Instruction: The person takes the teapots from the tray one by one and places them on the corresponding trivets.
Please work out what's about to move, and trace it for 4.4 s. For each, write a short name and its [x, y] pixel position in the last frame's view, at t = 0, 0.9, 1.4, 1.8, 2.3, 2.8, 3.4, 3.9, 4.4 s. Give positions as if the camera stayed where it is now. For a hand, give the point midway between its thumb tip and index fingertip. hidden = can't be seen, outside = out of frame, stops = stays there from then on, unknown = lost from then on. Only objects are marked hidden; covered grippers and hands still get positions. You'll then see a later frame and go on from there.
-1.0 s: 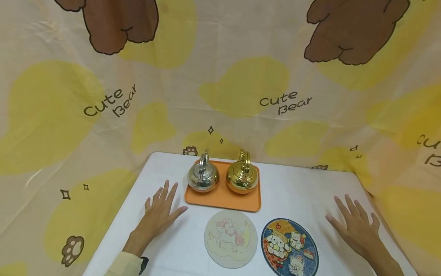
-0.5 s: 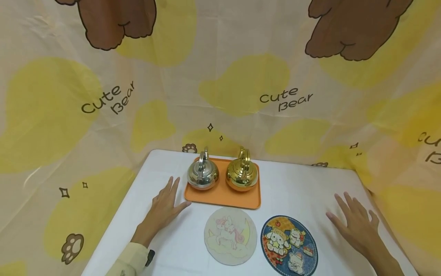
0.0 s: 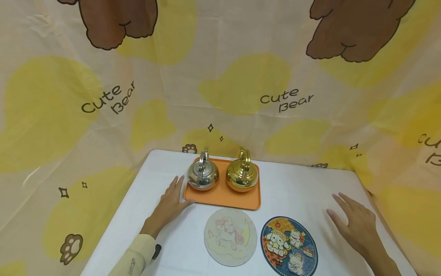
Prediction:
right hand: [329, 204] [321, 201] [313, 197] [303, 193] [291, 191] [281, 189] [264, 189] [252, 190] [236, 191]

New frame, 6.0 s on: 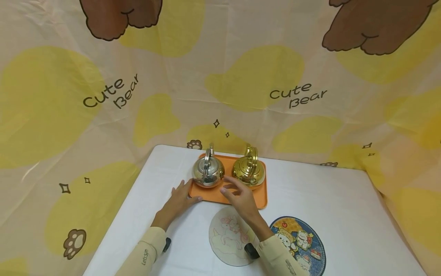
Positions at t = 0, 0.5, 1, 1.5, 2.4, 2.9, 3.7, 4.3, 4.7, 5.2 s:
right hand: [219, 184] [214, 183] [210, 178] [207, 176] [201, 168] [200, 167] [201, 168] [201, 168] [203, 166] [204, 165]

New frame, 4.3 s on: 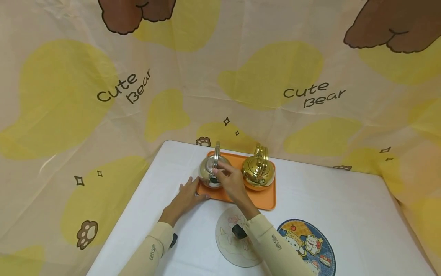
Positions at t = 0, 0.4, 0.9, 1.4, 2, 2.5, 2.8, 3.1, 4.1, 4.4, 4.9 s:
silver teapot: [215, 170] [217, 166] [217, 166] [218, 168] [221, 173] [230, 179] [234, 183] [237, 186] [240, 206] [242, 214] [245, 223]
right hand: [210, 166] [212, 164] [214, 163] [216, 165] [221, 172] [232, 180] [238, 186] [240, 192] [242, 213] [243, 218] [245, 226]

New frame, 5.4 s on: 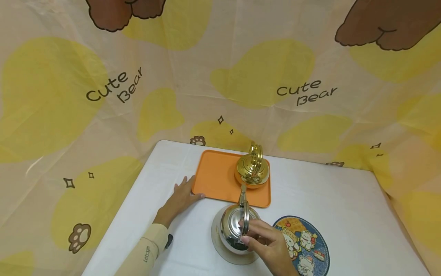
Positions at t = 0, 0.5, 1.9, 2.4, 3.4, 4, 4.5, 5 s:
right hand: [239, 231] [238, 233] [247, 230] [253, 220] [262, 198] [264, 184] [266, 174] [264, 169]

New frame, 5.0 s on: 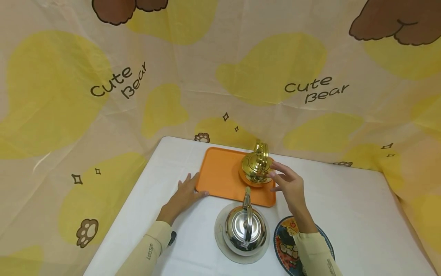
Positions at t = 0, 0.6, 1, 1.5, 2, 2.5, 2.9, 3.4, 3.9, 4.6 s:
gold teapot: [258, 167] [258, 167] [258, 167] [257, 167] [257, 167] [258, 170] [260, 172] [264, 173] [267, 173] [272, 175]
right hand: [270, 168] [264, 164] [262, 164] [259, 164] [259, 164] [260, 167] [262, 168] [266, 168] [271, 168] [278, 170]

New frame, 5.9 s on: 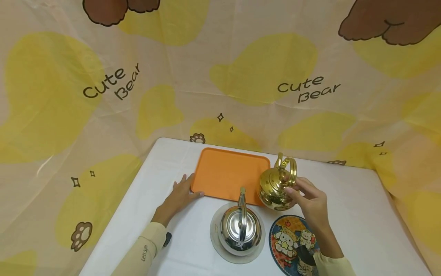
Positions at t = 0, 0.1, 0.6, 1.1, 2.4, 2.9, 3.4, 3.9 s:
gold teapot: [278, 188] [279, 189] [285, 194] [290, 202] [300, 223] [303, 228] [304, 235] [304, 238]
right hand: [286, 185] [287, 187] [295, 194] [301, 202] [313, 228] [318, 233] [318, 239] [317, 243]

